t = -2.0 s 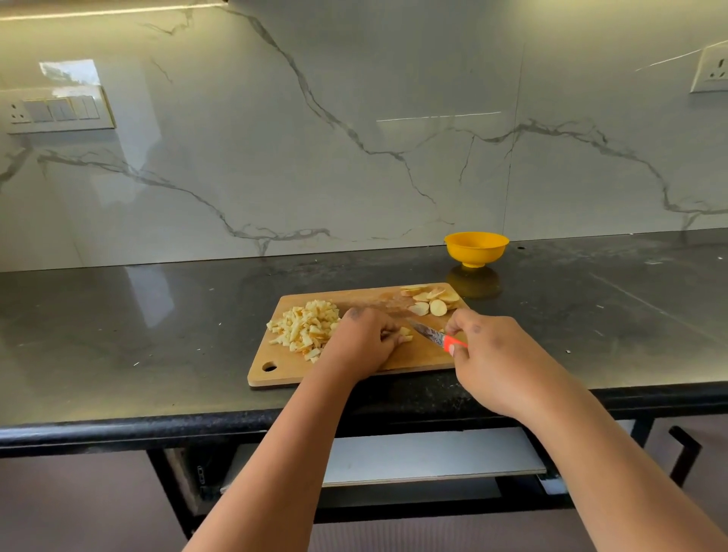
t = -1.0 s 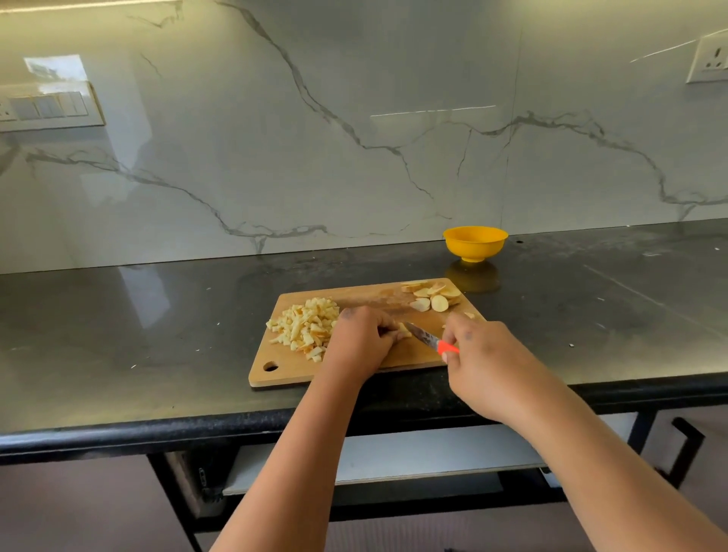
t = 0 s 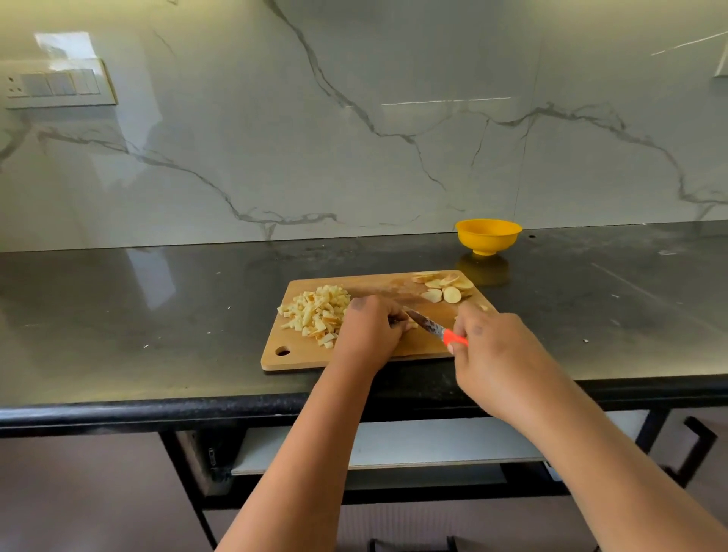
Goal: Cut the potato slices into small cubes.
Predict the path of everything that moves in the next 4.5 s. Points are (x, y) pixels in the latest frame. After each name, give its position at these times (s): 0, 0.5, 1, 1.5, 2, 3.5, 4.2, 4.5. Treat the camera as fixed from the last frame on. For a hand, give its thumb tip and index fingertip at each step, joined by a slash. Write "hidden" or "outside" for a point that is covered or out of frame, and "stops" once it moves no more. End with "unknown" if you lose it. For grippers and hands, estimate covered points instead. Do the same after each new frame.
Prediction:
small knife with red handle: (444, 335) (431, 335) (451, 316) (423, 335) (470, 320) (466, 307) (457, 312) (477, 297)
left hand: (408, 317)/(407, 311) (403, 314)/(407, 314) (403, 315)/(401, 308) (394, 316)/(396, 312) (394, 312)/(397, 302) (429, 311)/(418, 295) (364, 285)/(366, 287) (331, 274)/(342, 272)
right hand: (449, 341)/(454, 328) (444, 345)/(436, 342) (456, 321)/(459, 316) (436, 349)/(429, 343) (482, 317)/(484, 324) (476, 307)/(477, 308) (465, 312)/(466, 310) (489, 298)/(489, 299)

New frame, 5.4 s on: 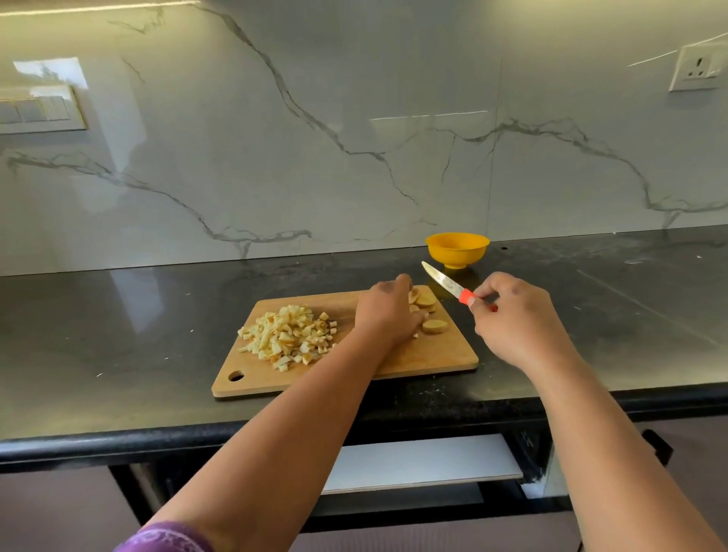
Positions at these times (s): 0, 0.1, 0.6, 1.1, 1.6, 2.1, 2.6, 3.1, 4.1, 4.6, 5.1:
small knife with red handle: (460, 293) (458, 294) (411, 338) (392, 347) (392, 349) (422, 338) (421, 324) (421, 325) (423, 323) (415, 341) (397, 345)
round potato slice: (414, 310) (408, 302) (370, 334) (369, 333) (367, 336) (369, 339) (377, 340) (380, 331) (368, 332) stops
left hand: (427, 307)/(409, 284) (421, 303)/(403, 277) (356, 331)/(371, 327) (346, 336)/(368, 324) (346, 338)/(370, 329) (353, 338)/(366, 332) (397, 343)/(379, 330) (372, 325)/(377, 328) (389, 333)/(369, 315) (381, 333)/(375, 324) (368, 328)/(373, 323)
right hand: (471, 296)/(471, 295) (467, 296)/(469, 296) (417, 338)/(417, 334) (406, 356)/(395, 350) (405, 354)/(398, 350) (425, 337)/(429, 341) (426, 324)/(428, 322) (426, 325)/(427, 321) (427, 321)/(431, 318) (420, 340)/(422, 335) (408, 356)/(403, 348)

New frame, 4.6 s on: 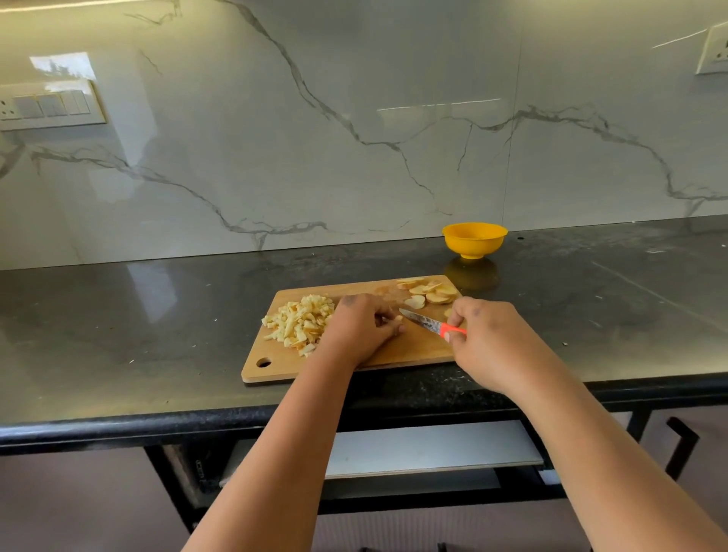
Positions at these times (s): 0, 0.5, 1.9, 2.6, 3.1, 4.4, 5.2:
small knife with red handle: (440, 329) (422, 333) (467, 321) (478, 295) (477, 294) (427, 330) (425, 327)
thick potato slice: (454, 313) (454, 313) (454, 313) (454, 313) (460, 317) (397, 321) (392, 318)
left hand: (404, 322)/(397, 314) (390, 317)/(394, 313) (378, 322)/(385, 318) (359, 299)/(360, 297) (459, 311)/(454, 301) (395, 313)/(391, 307) (368, 321)/(392, 317)
right hand: (445, 328)/(447, 324) (433, 344)/(428, 337) (476, 318)/(478, 326) (481, 295)/(484, 297) (484, 289)/(484, 296) (434, 328)/(430, 325) (433, 331)/(426, 326)

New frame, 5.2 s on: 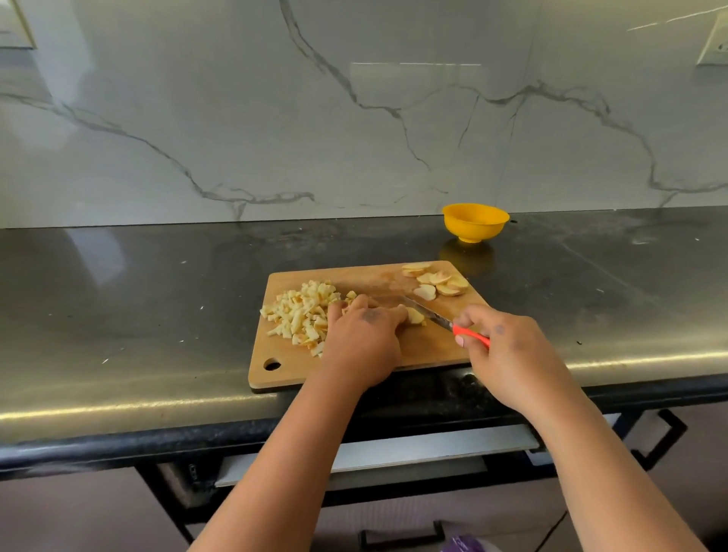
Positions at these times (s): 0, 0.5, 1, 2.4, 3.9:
small knife with red handle: (450, 327) (449, 327) (440, 324) (461, 344) (483, 308)
left hand: (386, 317)/(408, 311) (387, 320)/(407, 300) (388, 320)/(408, 303) (396, 324)/(409, 313) (420, 315)/(413, 302)
right hand: (459, 331)/(451, 326) (455, 334)/(449, 333) (447, 329)/(438, 324) (467, 348)/(463, 349) (487, 307)/(483, 308)

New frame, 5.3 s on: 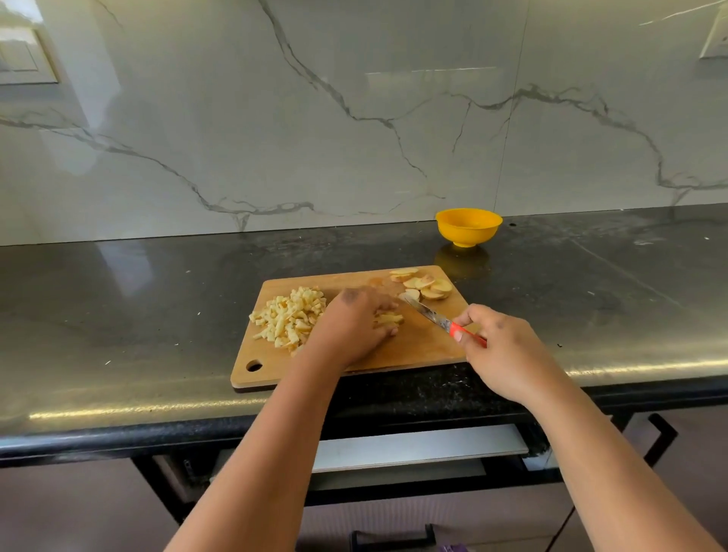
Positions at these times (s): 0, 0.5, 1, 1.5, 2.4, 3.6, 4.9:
small knife with red handle: (449, 327) (433, 337) (428, 334) (434, 346) (406, 340) (418, 349) (454, 284)
left hand: (398, 324)/(397, 302) (395, 318)/(393, 298) (394, 320)/(391, 324) (388, 330)/(392, 309) (394, 336)/(389, 312) (392, 336)/(387, 316) (349, 281)/(365, 274)
right hand: (456, 326)/(451, 327) (441, 339)/(439, 339) (434, 338)/(433, 338) (451, 356)/(440, 352) (423, 357)/(410, 356) (426, 358)/(422, 358) (458, 292)/(454, 290)

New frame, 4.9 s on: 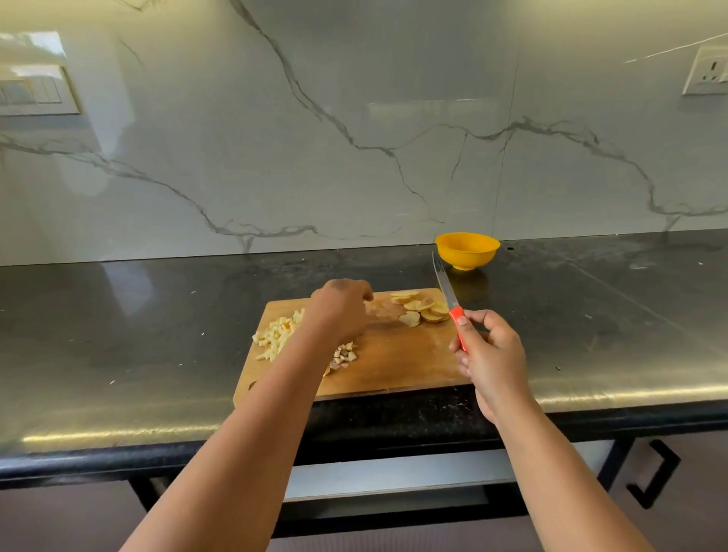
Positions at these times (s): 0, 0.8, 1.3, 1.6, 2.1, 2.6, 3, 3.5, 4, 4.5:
small knife with red handle: (454, 306) (454, 304) (455, 305) (455, 306) (441, 347) (432, 357) (418, 354) (431, 350) (441, 380) (411, 355)
large potato slice: (417, 304) (410, 293) (395, 278) (401, 313) (388, 343) stops
left hand: (352, 302)/(367, 295) (413, 292)/(401, 289) (394, 269)/(387, 275) (393, 309)/(393, 303) (374, 346)/(386, 341) (403, 343)/(387, 329) (377, 345)/(382, 354) (377, 345)/(387, 346) (378, 344)/(391, 334) (377, 351)/(380, 362)
right hand: (458, 313)/(453, 312) (459, 311)/(454, 308) (459, 312)/(455, 309) (459, 313)/(455, 311) (449, 352)/(444, 350) (438, 359)/(434, 359) (437, 368)/(428, 363) (442, 363)/(443, 350) (456, 397)/(445, 385) (425, 377)/(413, 360)

